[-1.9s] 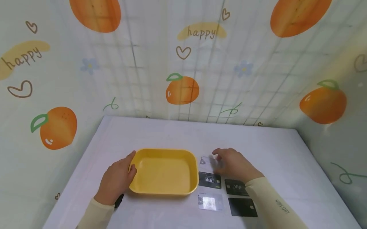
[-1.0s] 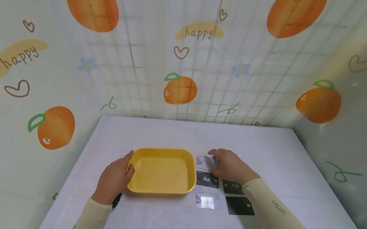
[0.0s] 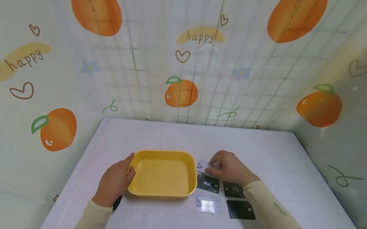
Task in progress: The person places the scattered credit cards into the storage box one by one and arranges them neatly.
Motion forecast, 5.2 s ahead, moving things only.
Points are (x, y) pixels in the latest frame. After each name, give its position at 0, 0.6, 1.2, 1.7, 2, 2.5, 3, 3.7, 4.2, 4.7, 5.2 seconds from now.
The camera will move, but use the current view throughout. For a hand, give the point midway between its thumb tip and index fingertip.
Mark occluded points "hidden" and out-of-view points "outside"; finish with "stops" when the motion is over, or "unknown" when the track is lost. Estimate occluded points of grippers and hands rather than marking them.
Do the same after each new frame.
silver credit card: (206, 167) (208, 167) (208, 160) (196, 152) (183, 152) (159, 156) (149, 164) (149, 170) stops
right hand: (218, 166) (219, 166) (220, 157) (208, 150) (195, 150) (171, 153) (161, 159) (164, 168) (163, 169) (164, 169) (168, 169)

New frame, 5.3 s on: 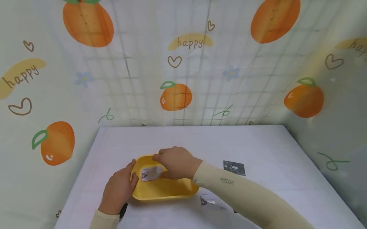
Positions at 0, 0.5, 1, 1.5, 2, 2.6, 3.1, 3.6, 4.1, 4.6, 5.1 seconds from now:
right hand: (172, 167) (215, 157) (224, 177) (223, 178) (222, 180) (222, 179) stops

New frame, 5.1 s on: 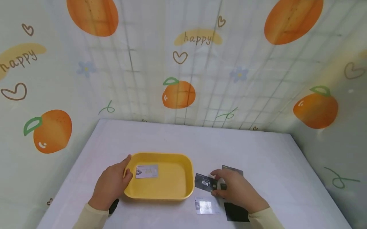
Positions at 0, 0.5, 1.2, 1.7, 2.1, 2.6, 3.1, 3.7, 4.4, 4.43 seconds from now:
black VIP card: (206, 183) (207, 184) (205, 186) (206, 184) (206, 184) (207, 181) (210, 177) (214, 168) (182, 168) (180, 168)
right hand: (221, 182) (220, 184) (219, 184) (219, 182) (219, 182) (220, 181) (224, 178) (226, 170) (196, 167) (195, 167)

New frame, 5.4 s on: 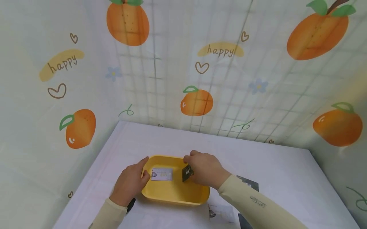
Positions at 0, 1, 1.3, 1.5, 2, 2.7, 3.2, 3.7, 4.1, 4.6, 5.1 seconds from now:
right hand: (199, 169) (200, 170) (200, 172) (200, 172) (200, 174) (222, 171) (238, 193) (236, 208) (235, 210) stops

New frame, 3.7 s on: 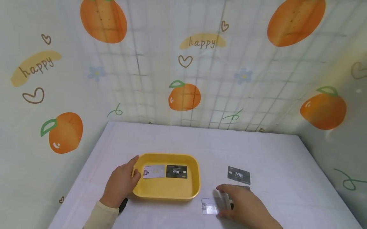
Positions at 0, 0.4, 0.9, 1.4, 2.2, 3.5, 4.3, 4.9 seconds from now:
silver credit card: (214, 206) (214, 206) (214, 206) (214, 206) (213, 206) (213, 207) (221, 201) (228, 184)
right hand: (227, 199) (226, 201) (226, 201) (226, 202) (225, 202) (224, 205) (234, 198) (238, 180)

